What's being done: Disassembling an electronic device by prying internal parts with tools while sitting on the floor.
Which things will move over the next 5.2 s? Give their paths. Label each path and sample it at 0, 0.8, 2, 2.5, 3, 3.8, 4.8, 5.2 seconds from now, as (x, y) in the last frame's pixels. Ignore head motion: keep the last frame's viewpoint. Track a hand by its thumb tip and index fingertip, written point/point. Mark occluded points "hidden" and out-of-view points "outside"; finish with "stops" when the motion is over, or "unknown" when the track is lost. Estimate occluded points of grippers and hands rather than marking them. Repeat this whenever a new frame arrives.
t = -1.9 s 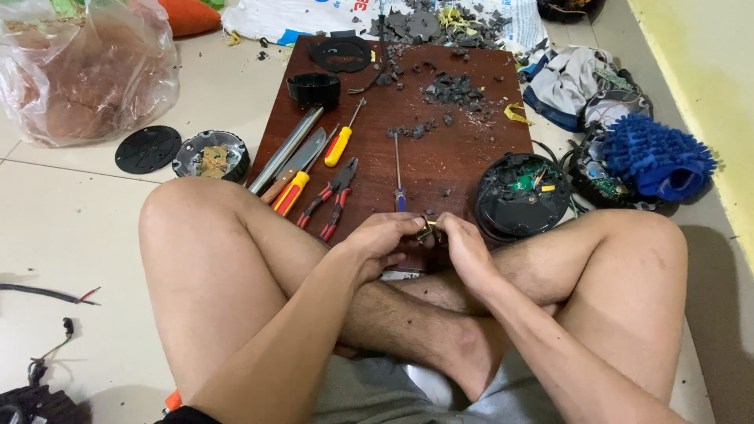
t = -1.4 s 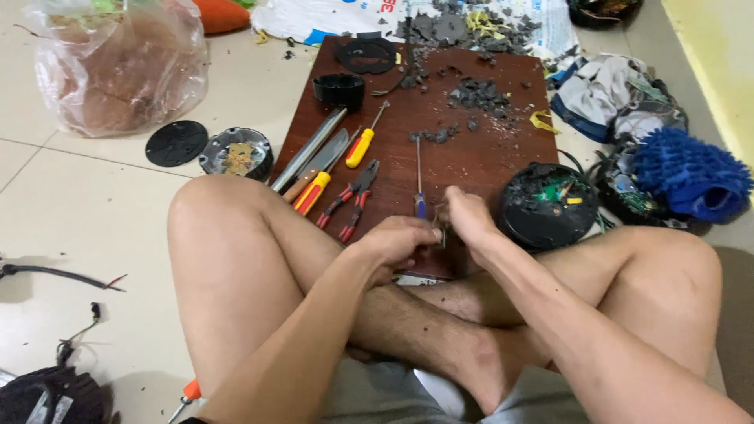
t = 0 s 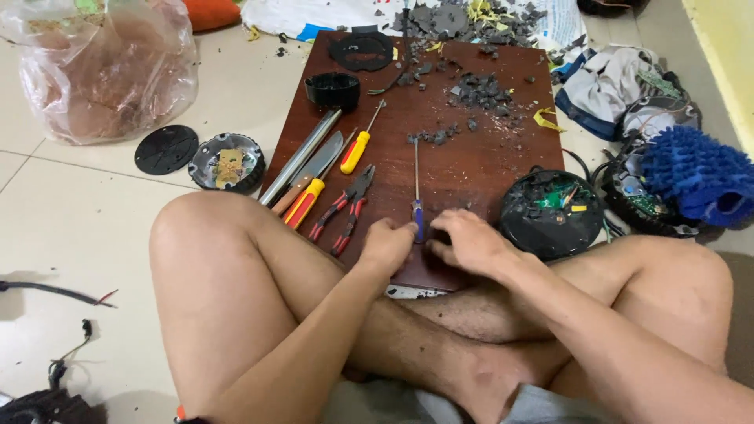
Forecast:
small yellow and black transformer: hidden hidden hidden hidden hidden hidden (425, 241) (445, 225)
thin screwdriver with blue handle: (418, 212) (378, 188) (369, 191) (369, 187) (360, 178) (366, 182) (378, 184) (378, 184)
blue microfiber mitt: (700, 174) (707, 166) (426, 196) (425, 202) (426, 135) (468, 104) (491, 115) (491, 115)
left hand: (418, 226)/(412, 237) (369, 210)/(350, 214) (370, 213)/(347, 218) (369, 209)/(348, 217) (357, 194)/(342, 214) (372, 207)/(353, 225) (432, 250)/(420, 235) (394, 220)/(391, 220)
right hand: (431, 245)/(429, 228) (679, 147)/(723, 126) (446, 210)/(460, 192) (442, 219)/(458, 200) (454, 155)/(457, 130) (480, 119)/(506, 92) (420, 255)/(426, 234) (448, 239)/(446, 214)

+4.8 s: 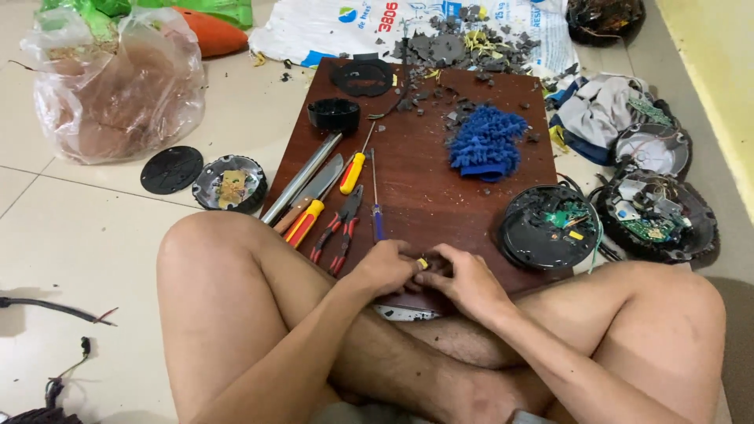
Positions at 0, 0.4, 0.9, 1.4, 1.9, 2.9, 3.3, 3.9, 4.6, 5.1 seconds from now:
small yellow and black transformer: (423, 264) (443, 247) (448, 241) (447, 241) (447, 241) (454, 244) (452, 242) (444, 242) (433, 237) (422, 241)
left hand: (429, 273)/(418, 257) (393, 242)/(389, 242) (351, 228)/(357, 223) (366, 232)/(366, 210) (384, 235)/(382, 213) (396, 250)/(398, 219) (389, 247)/(398, 228) (388, 253)/(394, 246) (385, 251)/(382, 244) (384, 252)/(379, 247)
right hand: (417, 278)/(423, 257) (446, 262)/(444, 237) (447, 252)/(450, 233) (443, 252)/(451, 232) (447, 244)/(449, 233) (449, 253)/(454, 236) (446, 253)/(451, 244) (450, 251)/(446, 234) (442, 251)/(439, 237) (436, 255)/(429, 236)

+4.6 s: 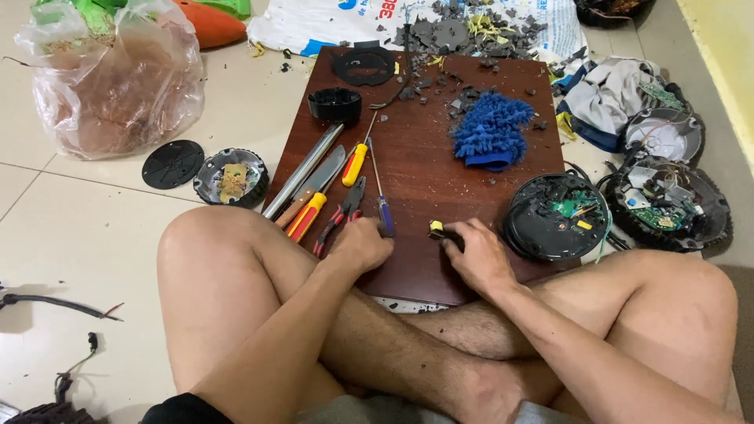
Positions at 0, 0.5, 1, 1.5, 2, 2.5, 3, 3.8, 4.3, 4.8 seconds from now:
blue and orange screwdriver: hidden hidden hidden hidden outside outside outside (83, 344) (444, 219) (533, 230)
left hand: (389, 243)/(385, 236) (388, 244)/(383, 239) (385, 255)/(380, 251) (376, 294)/(373, 301) (397, 285)/(392, 286) (383, 259)/(388, 250) (153, 341)/(158, 316) (120, 331)/(111, 325) (459, 227)/(446, 205) (433, 250)/(434, 226)
right hand: (446, 243)/(444, 229) (440, 247)/(433, 228) (444, 260)/(444, 223) (429, 306)/(456, 236) (424, 308)/(453, 234) (413, 293)/(446, 238) (302, 262)/(296, 252) (371, 281)/(365, 279) (450, 246)/(459, 229) (496, 234)/(492, 233)

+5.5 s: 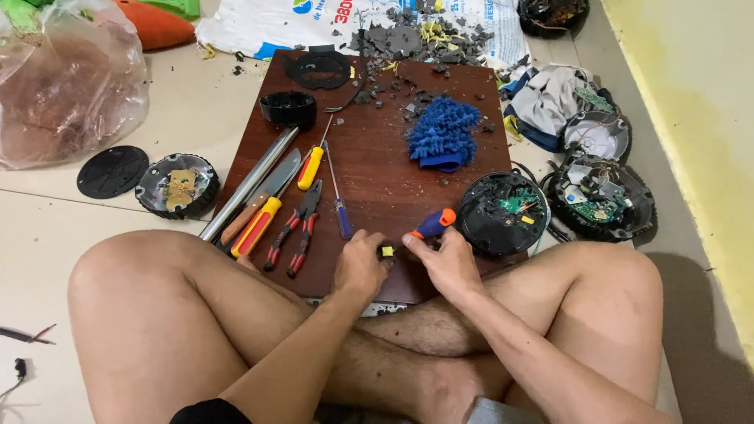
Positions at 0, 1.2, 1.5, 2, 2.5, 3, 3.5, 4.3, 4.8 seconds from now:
blue and orange screwdriver: (432, 225) (429, 222) (458, 222) (448, 225) (441, 225) (436, 226) (435, 228) (430, 228) (450, 222)
left hand: (388, 265)/(386, 247) (384, 268)/(383, 251) (386, 242)/(382, 250) (380, 249)/(378, 243) (390, 268)/(387, 247) (387, 267)/(384, 257) (388, 266)/(387, 260) (389, 265)/(388, 253) (389, 252)/(381, 255)
right hand: (407, 241)/(420, 241) (404, 237)/(419, 233) (427, 228)/(434, 231) (415, 233)/(429, 236) (414, 235)/(427, 234) (411, 240)/(422, 236) (401, 243)/(405, 237) (402, 241)/(412, 233) (420, 227)/(425, 230)

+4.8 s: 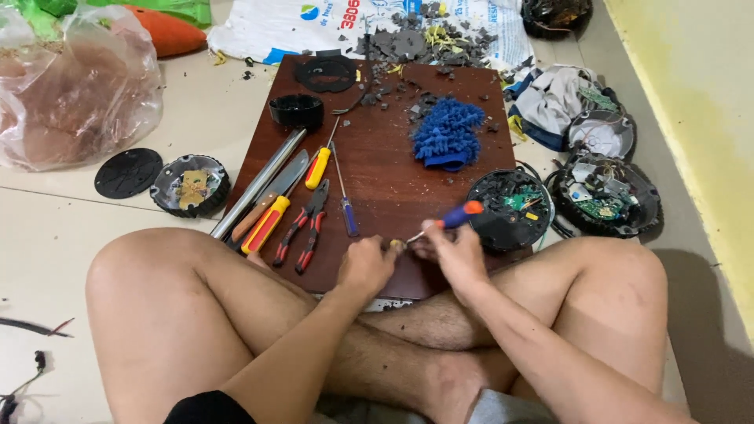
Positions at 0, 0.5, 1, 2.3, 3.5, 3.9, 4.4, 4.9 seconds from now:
blue and orange screwdriver: (454, 218) (451, 223) (431, 221) (464, 223) (416, 221) (395, 233) stops
left hand: (394, 249)/(386, 252) (392, 253)/(374, 248) (386, 265)/(389, 250) (387, 265)/(386, 246) (397, 261)/(397, 237) (412, 261)/(405, 241) (405, 251)/(406, 247) (414, 261)/(403, 247)
right hand: (424, 223)/(429, 227) (417, 229)/(424, 233) (409, 234)/(423, 233) (427, 227)/(435, 230) (424, 232)/(433, 238) (409, 247)/(409, 258) (410, 251)/(410, 259) (410, 249)/(408, 249)

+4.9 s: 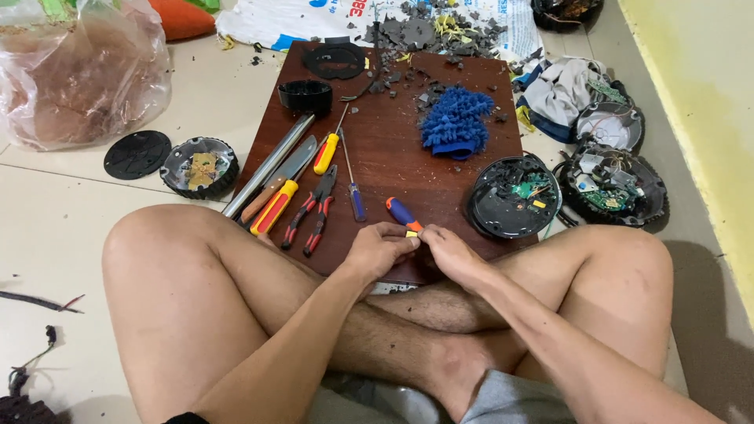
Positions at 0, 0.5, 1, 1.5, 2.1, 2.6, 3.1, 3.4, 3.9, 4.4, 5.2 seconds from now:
small yellow and black transformer: (412, 236) (414, 241) (413, 241) (414, 241) (418, 242) (415, 240) (422, 238) (426, 237) (406, 228) (423, 241) (427, 228)
left hand: (423, 244)/(411, 231) (421, 245)/(417, 240) (419, 245)/(414, 239) (421, 245)/(416, 238) (414, 238)/(417, 238) (420, 237)/(415, 243) (419, 231)/(421, 244) (423, 232)/(426, 244) (414, 230)/(409, 228) (425, 239)/(418, 238) (407, 227)/(402, 230)
right hand: (420, 232)/(416, 234) (422, 234)/(420, 250) (421, 234)/(419, 248) (415, 229)/(426, 229) (423, 236)/(420, 242) (427, 236)/(419, 252) (429, 233)/(422, 245) (436, 225)/(435, 236) (428, 222)/(428, 216) (425, 238)/(421, 242) (432, 226)/(431, 226)

